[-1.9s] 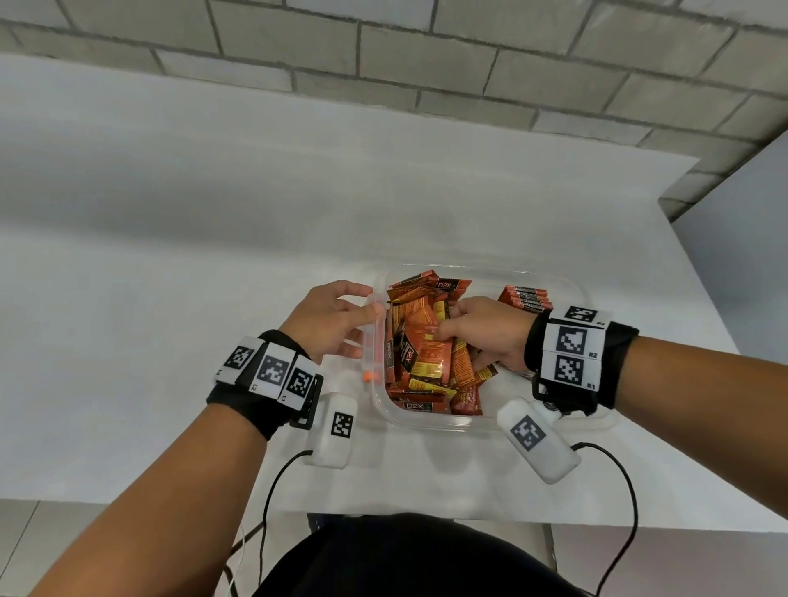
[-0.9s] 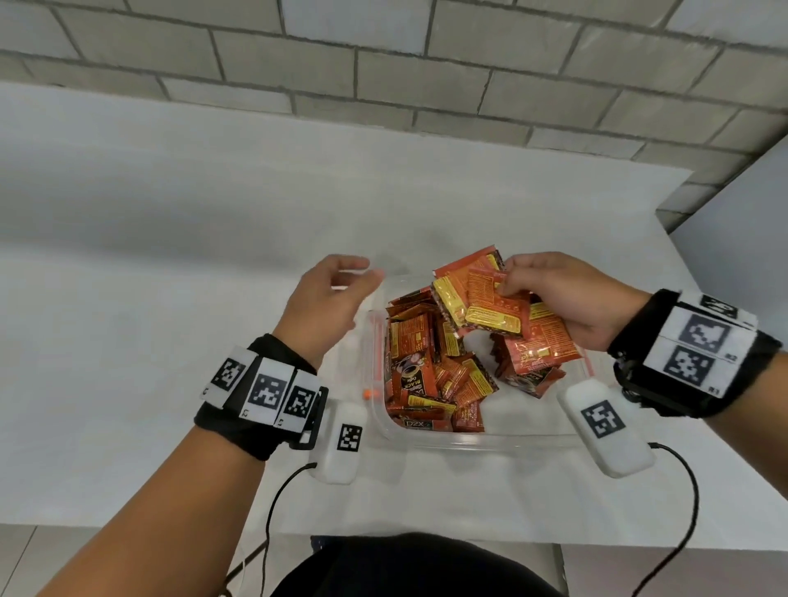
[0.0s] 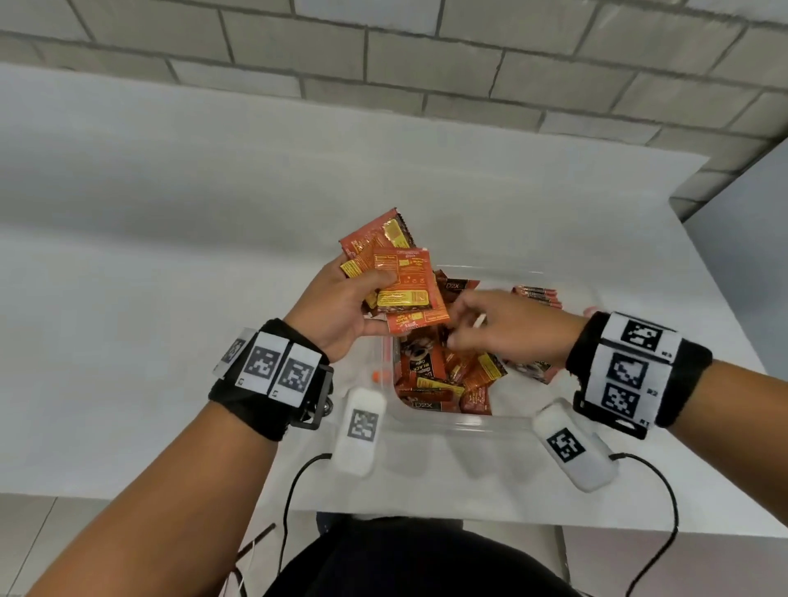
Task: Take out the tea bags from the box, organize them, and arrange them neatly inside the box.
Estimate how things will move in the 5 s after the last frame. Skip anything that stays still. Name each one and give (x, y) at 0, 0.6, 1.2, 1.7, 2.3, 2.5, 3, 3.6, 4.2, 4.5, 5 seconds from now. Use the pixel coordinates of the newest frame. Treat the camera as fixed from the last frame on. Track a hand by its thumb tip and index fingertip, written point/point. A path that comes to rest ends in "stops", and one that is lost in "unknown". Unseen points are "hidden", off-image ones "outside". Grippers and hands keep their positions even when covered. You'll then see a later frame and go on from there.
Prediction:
bunch of orange sachets: (394, 273) (387, 279) (376, 272) (472, 285) (483, 262) (476, 262) (466, 260) (470, 261) (470, 248) (475, 254) (484, 264)
orange and black sachet: hidden (431, 390) (488, 322) (492, 281) (498, 283) (519, 287) (539, 279) (565, 267) (537, 280) (539, 282) (564, 273)
left hand: (398, 275)/(403, 256) (394, 277)/(400, 264) (381, 269)/(384, 256) (457, 238)/(505, 258) (497, 280)/(510, 279) (492, 266)/(508, 258) (502, 286)/(506, 260) (486, 262)/(495, 255) (495, 268)/(501, 243) (505, 274)/(505, 246) (502, 268)/(506, 255)
right hand: (441, 338)/(441, 326) (438, 373)/(428, 364) (500, 295)/(492, 299) (502, 250)/(490, 244) (499, 284)/(509, 230) (509, 285)/(512, 243) (531, 273)/(528, 257) (555, 265)/(553, 241) (531, 277)/(525, 266) (532, 276)/(531, 263) (554, 271)/(549, 252)

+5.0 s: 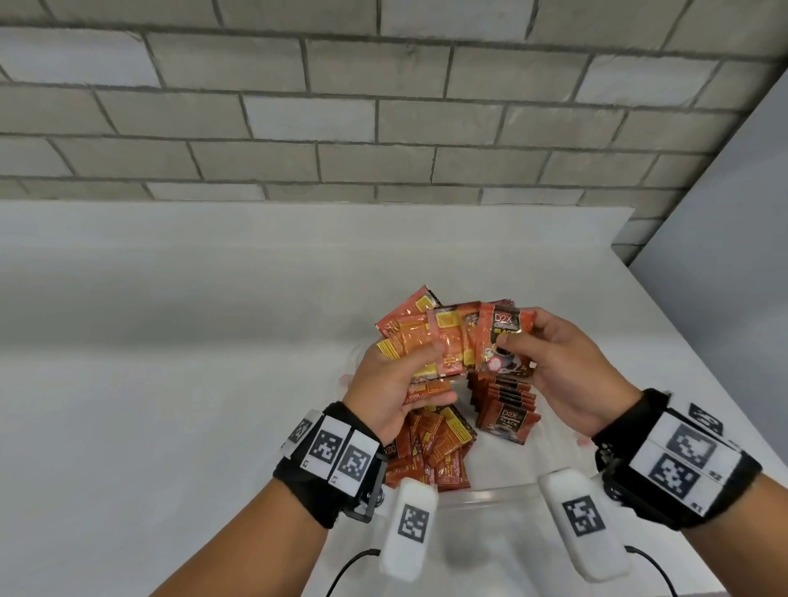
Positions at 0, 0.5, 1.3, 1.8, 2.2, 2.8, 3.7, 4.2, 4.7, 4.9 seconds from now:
bunch of orange sachets: (431, 340) (446, 344) (441, 334) (445, 339) (473, 336) (453, 369) (453, 357) (453, 366) (447, 378) (438, 378)
orange and black sachet: (505, 340) (500, 348) (494, 346) (487, 351) (504, 338) (465, 380) (466, 357) (466, 367) (465, 376) (477, 373)
left hand: (446, 343)/(448, 329) (450, 348)/(450, 330) (438, 329)/(444, 317) (434, 331)/(450, 317) (429, 326)/(462, 329) (474, 354)/(481, 345) (462, 316)/(493, 325) (460, 335)/(486, 334) (460, 382)/(475, 348) (461, 370)/(474, 352)
right hand: (495, 339)/(488, 321) (488, 343)/(483, 326) (482, 341)/(466, 333) (474, 349)/(457, 334) (493, 332)/(479, 318) (451, 362)/(461, 299) (428, 409)/(443, 291) (430, 408)/(437, 302) (467, 354)/(458, 319) (482, 357)/(470, 332)

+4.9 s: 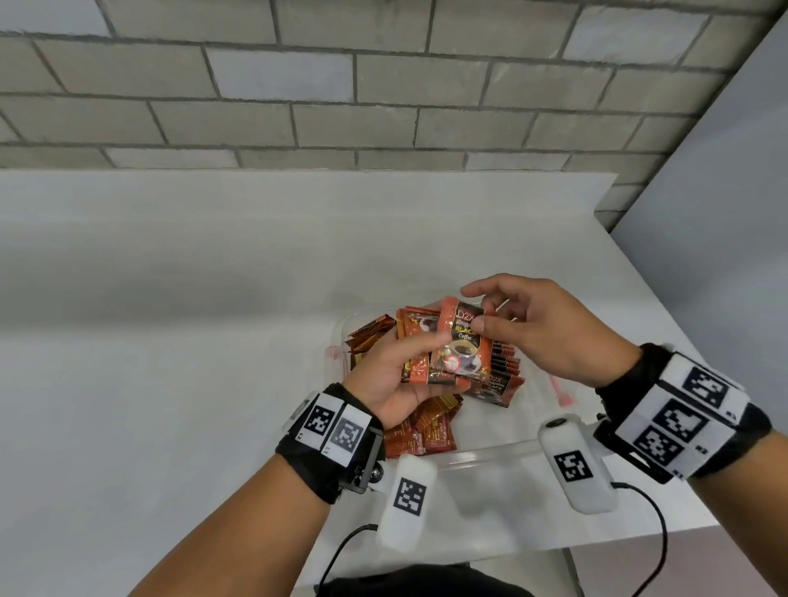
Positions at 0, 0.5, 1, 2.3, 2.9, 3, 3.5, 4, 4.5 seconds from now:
bunch of orange sachets: (425, 346) (398, 330) (400, 333) (429, 350) (426, 344) (424, 344) (415, 338) (400, 339) (399, 341)
orange and black sachet: (463, 340) (496, 390) (493, 391) (497, 393) (497, 393) (497, 393) (497, 393) hidden hidden
orange and black sachet: hidden (404, 334) (405, 338) (436, 352) (449, 345) (460, 335) (486, 321) (500, 392) (496, 397)
orange and black sachet: hidden hidden hidden hidden hidden hidden (419, 338) (403, 340) (402, 341)
left hand: (448, 337)/(460, 319) (414, 311)/(419, 291) (414, 313)/(417, 295) (457, 345)/(454, 321) (458, 324)/(458, 316) (455, 330)/(456, 317) (447, 329)/(442, 310) (421, 325)/(425, 312) (421, 327)/(429, 317)
right hand: (468, 323)/(456, 299) (509, 389)/(514, 385) (512, 372)/(514, 379) (473, 332)/(479, 319) (459, 348)/(453, 314) (469, 326)/(449, 297) (506, 306)/(494, 301) (509, 386)/(499, 386) (506, 379)/(501, 382)

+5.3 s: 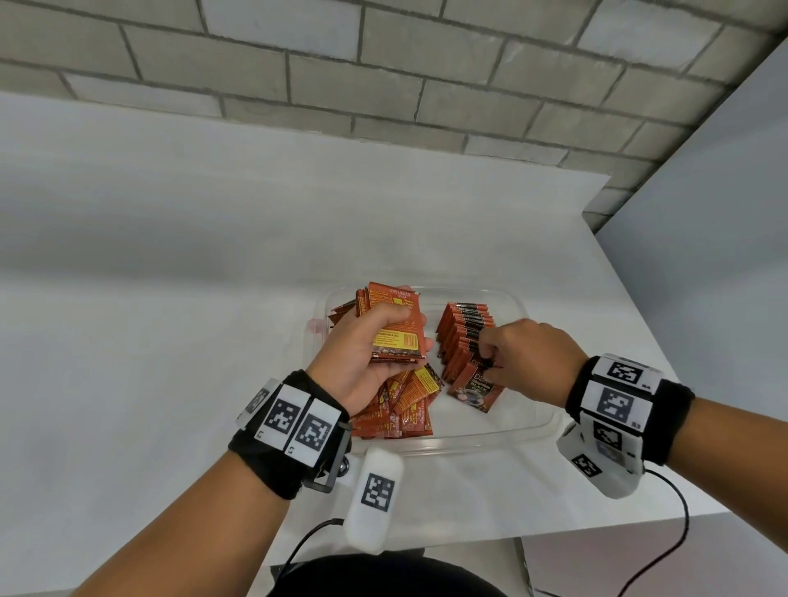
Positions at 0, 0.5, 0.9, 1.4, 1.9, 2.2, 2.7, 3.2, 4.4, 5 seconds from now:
bunch of orange sachets: (393, 324) (421, 331) (409, 326) (411, 322) (412, 324) (402, 320) (392, 327) (388, 327) (418, 327) (425, 325)
orange and black sachet: (396, 324) (431, 332) (445, 308) (439, 328) (446, 330) (466, 327) (475, 388) (471, 389) (485, 399) (485, 399)
orange and black sachet: hidden hidden hidden hidden hidden (407, 321) (395, 330) (392, 329) (462, 313) (462, 344)
left hand: (411, 309)/(422, 304) (448, 332)/(449, 295) (422, 286)/(440, 293) (437, 320)/(435, 279) (446, 338)/(445, 288) (435, 321)/(430, 282) (421, 314)/(417, 288) (414, 311)/(414, 291) (429, 291)/(447, 300) (459, 331)/(462, 310)
right hand: (484, 363)/(482, 353) (450, 338)/(450, 303) (465, 315)/(473, 311) (457, 324)/(469, 296) (461, 311)/(444, 279) (488, 323)/(485, 315) (496, 384)/(492, 386) (489, 372)/(486, 378) (470, 327)/(495, 322) (467, 329)/(459, 293)

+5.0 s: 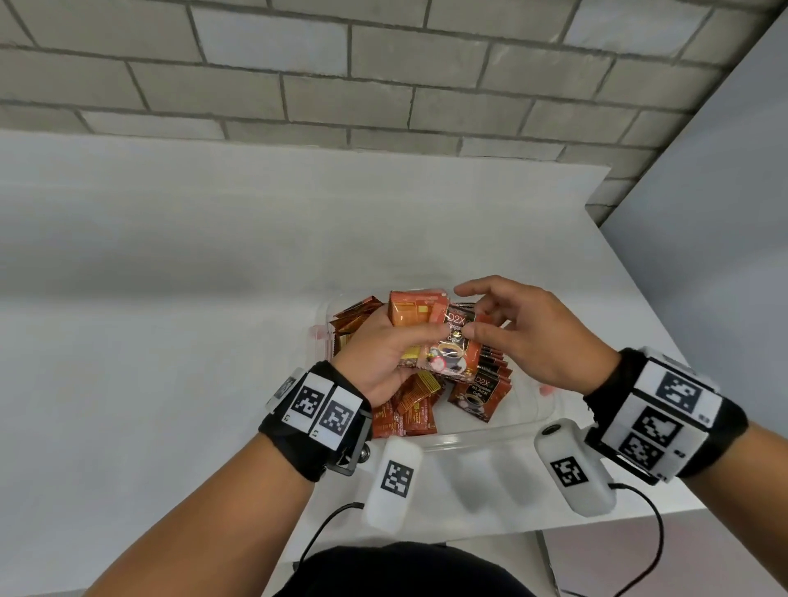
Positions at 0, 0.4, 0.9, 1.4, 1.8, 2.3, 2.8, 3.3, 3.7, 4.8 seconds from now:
bunch of orange sachets: (419, 325) (378, 313) (374, 321) (379, 321) (381, 323) (414, 335) (405, 334) (403, 324) (400, 329) (389, 334)
orange and black sachet: (452, 342) (474, 394) (468, 381) (472, 385) (475, 390) (481, 392) (481, 392) (481, 392) (481, 392) hidden
orange and black sachet: hidden (376, 315) (370, 324) (377, 323) (380, 325) (419, 332) (443, 322) (444, 313) (464, 319) (477, 393)
left hand: (451, 330)/(454, 309) (406, 297)/(406, 289) (399, 301)/(402, 294) (402, 301)/(405, 295) (405, 305)/(408, 296) (436, 333)/(438, 311) (421, 304)/(436, 300) (433, 313)/(431, 285) (430, 324)/(431, 287) (408, 307)/(416, 293)
right hand: (460, 328)/(450, 293) (494, 398)/(499, 389) (480, 375)/(492, 377) (487, 381)/(492, 368) (485, 387)/(495, 369) (464, 315)/(463, 297) (454, 338)/(459, 330) (465, 310)/(449, 285) (488, 324)/(485, 314) (492, 375)/(496, 379)

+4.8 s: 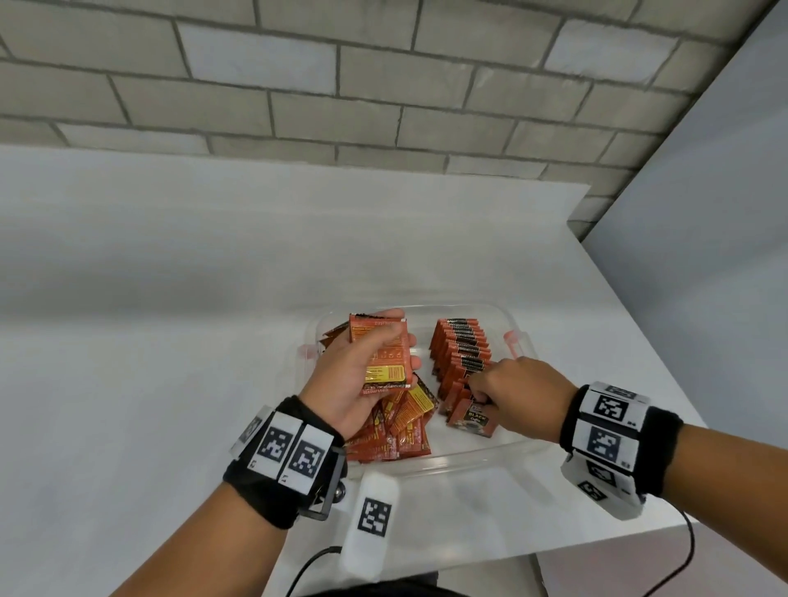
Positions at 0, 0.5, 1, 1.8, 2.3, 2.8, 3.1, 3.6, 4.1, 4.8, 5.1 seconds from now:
bunch of orange sachets: (382, 353) (388, 359) (412, 353) (396, 339) (406, 346) (380, 351) (379, 356) (377, 358) (381, 358) (389, 346) (385, 346)
orange and black sachet: (383, 354) (391, 362) (444, 343) (443, 336) (462, 327) (475, 415) (473, 418) (472, 421) stops
orange and black sachet: hidden hidden hidden hidden (412, 361) (384, 365) (383, 367) (382, 369) (384, 367) (426, 310) (415, 347)
left hand: (402, 326)/(408, 310) (397, 338)/(410, 326) (437, 321)/(448, 323) (426, 322)/(430, 304) (435, 342)/(436, 304) (405, 326)/(407, 308) (401, 332)/(405, 317) (400, 333)/(403, 317) (397, 337)/(405, 324) (413, 311)/(422, 317) (415, 351)/(420, 327)
right hand: (485, 393)/(490, 397) (486, 387)/(477, 377) (446, 335)/(450, 319) (462, 321)/(441, 304) (470, 323)/(466, 316) (489, 409)/(491, 408) (492, 400)/(491, 403) (486, 405)/(489, 403) (479, 406)/(490, 393) (444, 323)/(458, 323) (430, 353)/(435, 340)

